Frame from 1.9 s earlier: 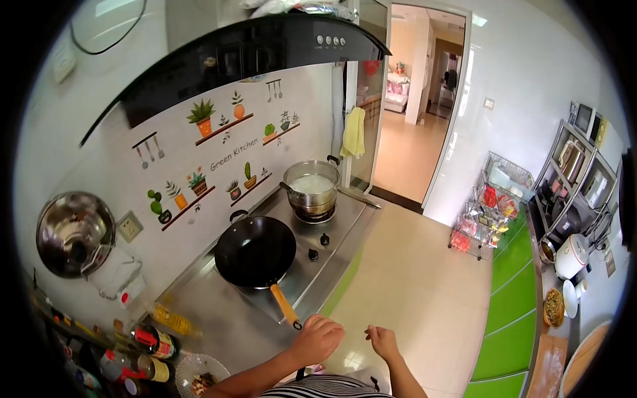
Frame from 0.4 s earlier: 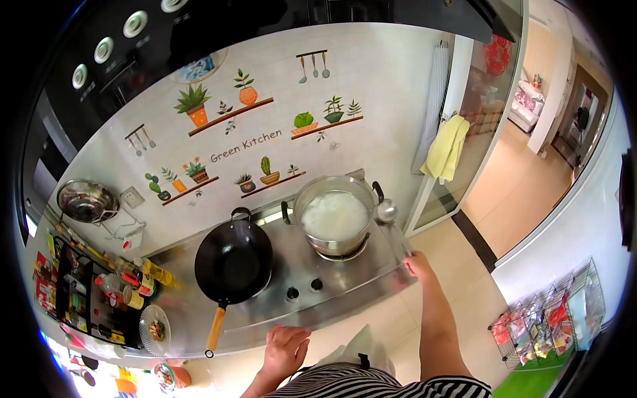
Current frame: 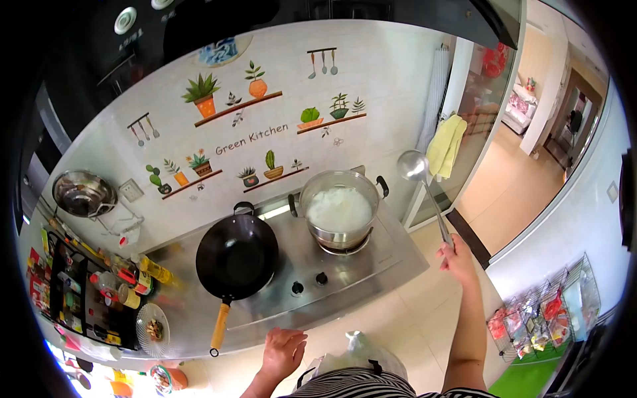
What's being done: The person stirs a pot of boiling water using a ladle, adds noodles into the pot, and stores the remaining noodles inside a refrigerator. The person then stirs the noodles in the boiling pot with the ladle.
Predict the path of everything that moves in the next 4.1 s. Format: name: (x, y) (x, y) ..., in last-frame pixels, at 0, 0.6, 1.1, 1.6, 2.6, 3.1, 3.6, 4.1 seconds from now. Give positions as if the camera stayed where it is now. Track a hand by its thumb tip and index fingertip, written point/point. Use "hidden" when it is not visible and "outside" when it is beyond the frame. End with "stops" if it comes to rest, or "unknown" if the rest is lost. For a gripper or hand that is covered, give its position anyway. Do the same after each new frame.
steel ladle: (429, 193) (387, 192) (368, 207) (349, 194) (365, 212) (355, 189) (386, 192) (352, 203)
left hand: (303, 345)/(304, 339) (311, 335)/(310, 329) (315, 330)/(314, 324) (313, 335)/(312, 329) (318, 338)/(318, 332) (316, 339)/(315, 333) (320, 331)/(320, 324) (318, 333)/(317, 328)
right hand: (442, 242)/(443, 245) (430, 191)/(414, 191) (395, 222)/(380, 219) (375, 222)/(362, 211) (392, 221)/(379, 217) (382, 210)/(370, 200) (413, 196)/(402, 191) (376, 217)/(367, 211)

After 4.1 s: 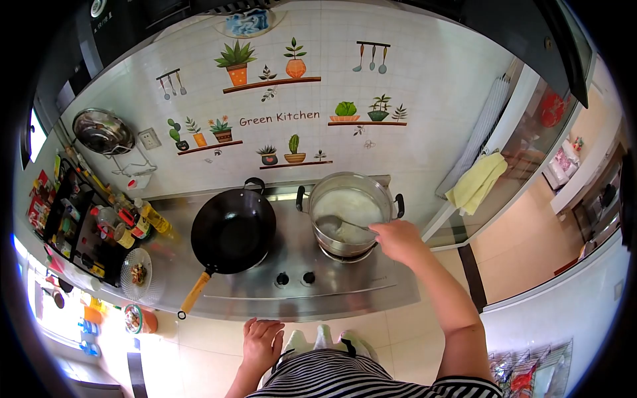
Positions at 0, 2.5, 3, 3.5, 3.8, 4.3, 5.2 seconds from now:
steel ladle: (348, 225) (386, 216) (377, 236) (346, 219) (364, 200) (388, 205) (382, 220)
right hand: (380, 238)/(373, 228) (423, 236)/(420, 224) (407, 239)/(402, 232) (379, 238)/(371, 229) (389, 228)/(382, 215) (414, 240)/(415, 224) (409, 244)/(405, 230)

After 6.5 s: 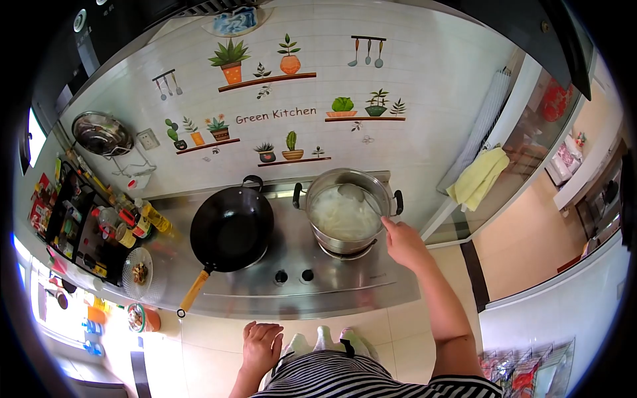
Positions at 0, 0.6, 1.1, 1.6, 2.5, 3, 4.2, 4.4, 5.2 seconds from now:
steel ladle: (367, 203) (362, 230) (374, 229) (386, 218) (371, 221) (362, 199) (357, 204) (345, 210) (391, 220)
right hand: (389, 234)/(385, 218) (384, 230)/(377, 225) (404, 232)/(394, 229) (415, 225)/(406, 222) (402, 230)/(401, 233) (391, 207)/(385, 198) (374, 232)/(372, 215) (371, 242)/(365, 225) (447, 231)/(429, 220)

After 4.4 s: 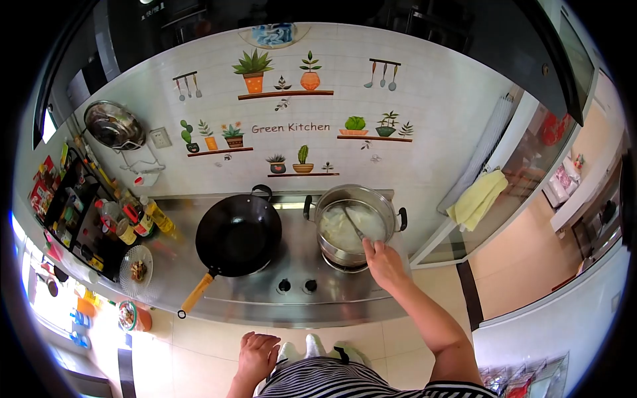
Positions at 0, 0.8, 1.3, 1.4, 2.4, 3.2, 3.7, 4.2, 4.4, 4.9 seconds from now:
steel ladle: (353, 224) (399, 233) (369, 246) (364, 242) (390, 241) (375, 215) (398, 232) (375, 250) (355, 246) (370, 224)
left hand: (278, 348)/(279, 342) (288, 344)/(289, 338) (287, 346)/(288, 341) (287, 346)/(288, 341) (292, 342)/(293, 337) (294, 345)/(295, 340) (294, 346)/(296, 340) (288, 348)/(289, 342) stops
right hand: (376, 255)/(371, 238) (450, 245)/(434, 235) (409, 255)/(397, 245) (403, 255)/(393, 244) (426, 241)/(417, 233) (401, 243)/(399, 230) (443, 247)/(438, 235) (409, 259)/(402, 250) (389, 267)/(383, 256) (391, 258)/(389, 247)

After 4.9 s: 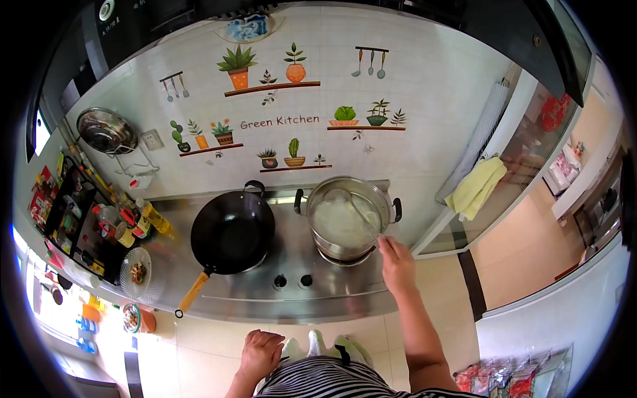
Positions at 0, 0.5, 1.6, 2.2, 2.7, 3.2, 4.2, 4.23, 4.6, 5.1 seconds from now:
steel ladle: (361, 216) (393, 207) (401, 211) (412, 205) (382, 226) (421, 217) (395, 250) (394, 248) (396, 256) (389, 273)
left hand: (281, 346)/(283, 341) (289, 345)/(290, 340) (291, 345)/(294, 340) (298, 345)/(300, 339) (295, 345)/(297, 340) (295, 345)/(297, 339) (307, 335)/(307, 327) (306, 333)/(306, 325) (286, 333)/(284, 327) (199, 324)/(190, 315)
right hand: (384, 250)/(382, 239) (418, 266)/(421, 256) (433, 273)/(437, 263) (447, 272)/(446, 262) (397, 285)/(396, 279) (418, 276)/(420, 270) (399, 284)/(407, 275) (399, 284)/(407, 275) (403, 276)/(407, 269) (289, 306)/(290, 312)

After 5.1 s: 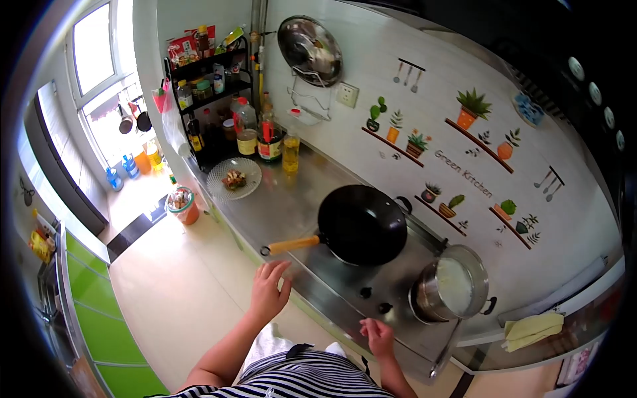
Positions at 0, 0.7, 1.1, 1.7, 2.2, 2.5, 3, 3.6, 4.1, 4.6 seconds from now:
black wok with wooden handle: (362, 225) (357, 222) (354, 220) (285, 208) (247, 189) (245, 169) (245, 189) stops
patterned glass dish with seasonings: (234, 179) (234, 179) (234, 179) (204, 170) (198, 167) (239, 187) (322, 227) (362, 232) stops
left hand: (290, 280)/(290, 266) (249, 230)/(254, 230) (225, 200)/(226, 201) (182, 193)/(185, 185) (169, 191)/(177, 182) (202, 203)/(213, 193) (288, 232)/(300, 226) (337, 239)/(337, 239) (337, 242)/(335, 240) (324, 228)/(319, 233)
right hand: (369, 320)/(362, 324) (298, 258)/(298, 260) (303, 271)/(308, 274) (270, 292)/(275, 291) (231, 253)/(234, 257) (245, 247)/(250, 250) (342, 269)/(340, 260) (373, 264)/(371, 262) (376, 262)/(374, 265) (384, 265)/(379, 268)

